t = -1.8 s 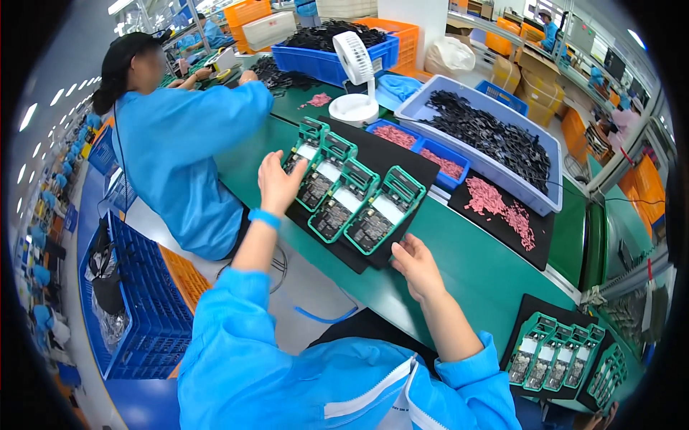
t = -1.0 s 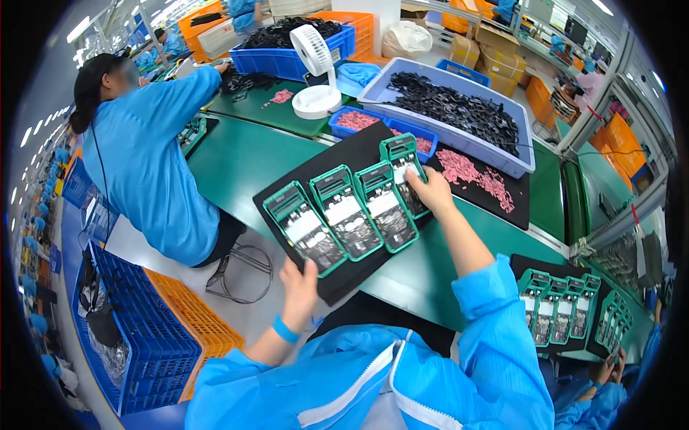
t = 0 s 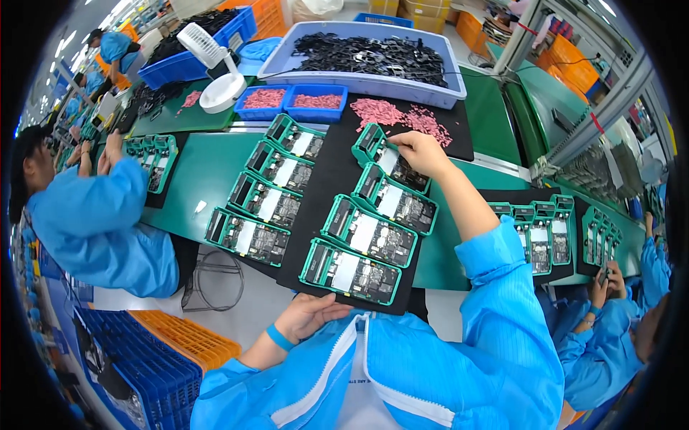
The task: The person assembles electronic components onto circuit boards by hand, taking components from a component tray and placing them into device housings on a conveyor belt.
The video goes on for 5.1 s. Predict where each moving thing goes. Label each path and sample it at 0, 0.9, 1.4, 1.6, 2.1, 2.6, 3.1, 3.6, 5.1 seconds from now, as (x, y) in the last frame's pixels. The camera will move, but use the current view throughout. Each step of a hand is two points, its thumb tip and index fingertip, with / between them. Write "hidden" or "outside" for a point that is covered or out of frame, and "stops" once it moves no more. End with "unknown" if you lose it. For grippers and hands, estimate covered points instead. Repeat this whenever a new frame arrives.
black tray of four green device housings: (366, 217) (377, 217) (381, 214) (382, 217) (385, 221) stops
left hand: (330, 294)/(344, 294) (295, 312)/(286, 317) (340, 128)/(326, 122) (343, 137)/(338, 131) (337, 141)/(345, 136) (422, 124)/(420, 124) (426, 145)/(423, 146) (416, 144)/(413, 142) (410, 165)/(407, 166)
right hand: (401, 147)/(393, 139) (392, 157)/(397, 142) (412, 136)/(408, 136) (418, 157)/(414, 155) (412, 162)/(409, 159) (445, 150)/(447, 152) (443, 153)/(444, 152) (443, 155)/(442, 152) (434, 210)/(436, 211)

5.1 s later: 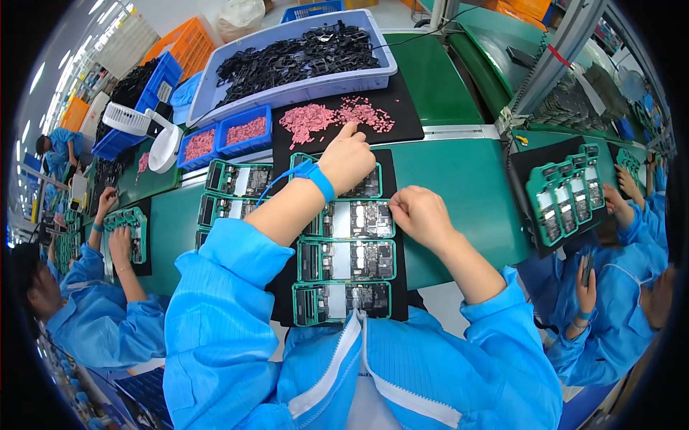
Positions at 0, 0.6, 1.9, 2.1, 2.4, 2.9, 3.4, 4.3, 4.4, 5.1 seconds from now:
left hand: (360, 165)/(357, 167) (357, 172)/(354, 172) (359, 131)/(355, 132) (356, 129)/(355, 129) (355, 137)/(357, 137) (371, 238)/(368, 237) (373, 240)/(372, 237) (363, 249)/(371, 241) (365, 249)/(368, 243) (245, 327)/(247, 321)
right hand: (396, 207)/(399, 207) (383, 205)/(387, 204) (375, 134)/(380, 130) (379, 139)/(383, 134) (380, 139)/(382, 137) (407, 228)/(411, 226) (406, 231)/(408, 229) (405, 244)/(409, 243) (397, 262)/(400, 260) (392, 293)/(386, 286)

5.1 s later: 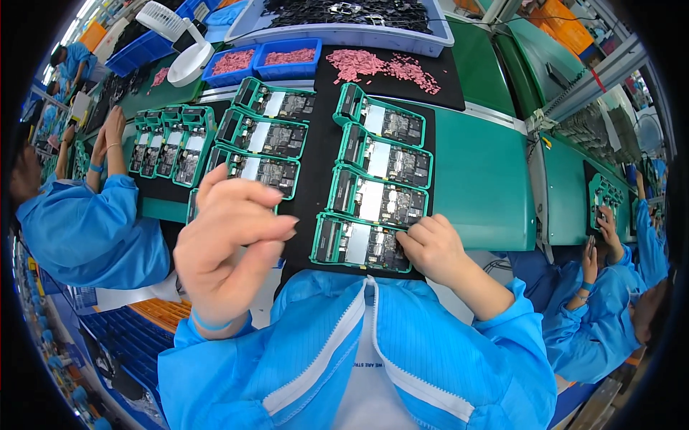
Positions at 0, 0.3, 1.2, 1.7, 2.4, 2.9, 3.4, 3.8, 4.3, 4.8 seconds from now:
black tray of four green device housings: (379, 183) (379, 183) (388, 186) (434, 196) (534, 202) (582, 194) stops
black tray of four green device housings: (256, 156) (256, 156) (263, 165) (260, 167) (274, 172) (295, 166) (287, 163) stops
left hand: (279, 240)/(287, 229) (202, 234)/(203, 216) (179, 192)/(203, 198) (194, 210)/(199, 212) (228, 213)/(221, 188) (239, 207)/(237, 183) (221, 202)/(221, 179) (164, 165)/(162, 126) (118, 131)/(126, 81) (284, 75)/(287, 72)
right hand: (409, 248)/(406, 239) (419, 229)/(408, 217) (434, 121)/(438, 128) (522, 196)/(517, 193) (572, 247)/(569, 256) (513, 204)/(531, 196) (333, 119)/(331, 118) (338, 120)/(336, 117) (348, 130)/(328, 121) (339, 140)/(324, 133)

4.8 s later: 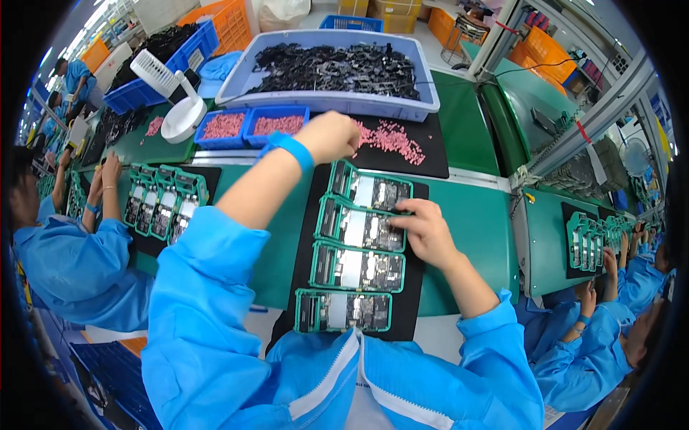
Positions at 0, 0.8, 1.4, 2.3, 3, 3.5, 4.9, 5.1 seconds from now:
left hand: (347, 150)/(348, 147) (374, 149)/(372, 148) (370, 157)/(369, 153) (392, 179)/(390, 178) (386, 188)/(383, 187) (381, 165)/(380, 165) (372, 144)/(368, 142) (384, 174)/(379, 173)
right hand: (411, 225)/(398, 219) (394, 153)/(396, 151) (394, 160)/(398, 158) (419, 197)/(420, 197) (403, 213)/(405, 212) (394, 220)/(396, 219) (419, 200)/(421, 202) (419, 232)/(422, 233)

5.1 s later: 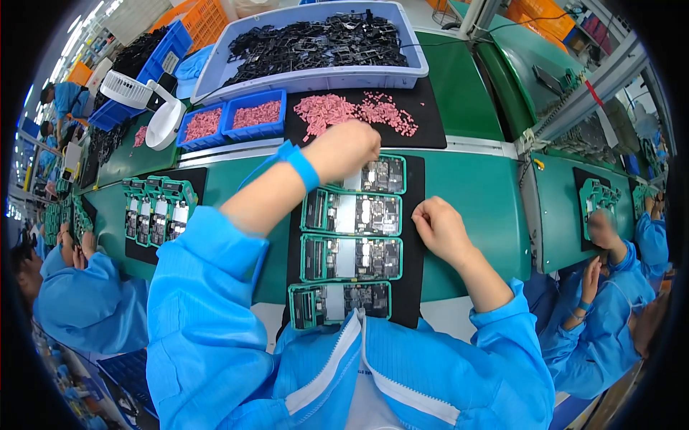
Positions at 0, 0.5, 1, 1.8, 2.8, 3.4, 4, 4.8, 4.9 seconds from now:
black tray of four green device housings: (353, 236) (353, 236) (353, 236) (353, 236) (379, 238) (507, 224) (521, 205) (585, 215) (585, 215)
black tray of four green device housings: (160, 212) (160, 212) (160, 212) (160, 212) (191, 205) (172, 222) (271, 241) (334, 246) (337, 240)
left hand: (371, 157)/(367, 156) (375, 237)/(375, 234) (375, 249)/(371, 246) (317, 325)/(334, 282) (145, 195)/(134, 198) (137, 211)/(130, 204) (196, 284)/(192, 275) (328, 324)/(331, 316) (329, 323)/(332, 313)
right hand: (417, 215)/(420, 216) (417, 221)/(417, 219) (412, 240)/(414, 239) (386, 296)/(379, 286) (426, 190)/(448, 174) (558, 243)/(566, 251) (565, 228)/(563, 242) (430, 170)/(425, 155) (386, 160)/(376, 146)

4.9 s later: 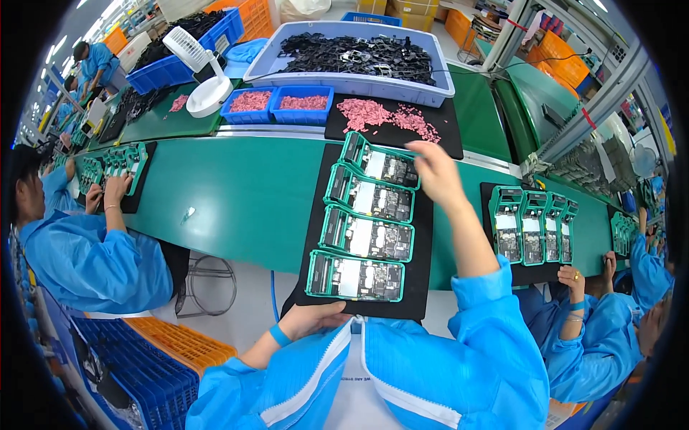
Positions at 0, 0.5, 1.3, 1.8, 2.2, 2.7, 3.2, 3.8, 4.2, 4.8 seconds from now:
left hand: (343, 307)/(346, 301) (268, 312)/(276, 294) (372, 190)/(358, 158) (369, 190)/(357, 157) (358, 199)/(349, 161) (389, 120)/(391, 87) (395, 134)/(397, 132) (380, 144)/(387, 143) (387, 139)/(389, 134) (389, 137)/(389, 135)
right hand: (418, 159)/(411, 146) (376, 141)/(377, 136) (405, 182)/(407, 181) (406, 185)/(404, 179) (411, 188)/(401, 183) (415, 193)/(404, 185) (427, 160)/(419, 149) (423, 154)/(412, 144) (419, 147)/(420, 144) (413, 145)/(412, 142)

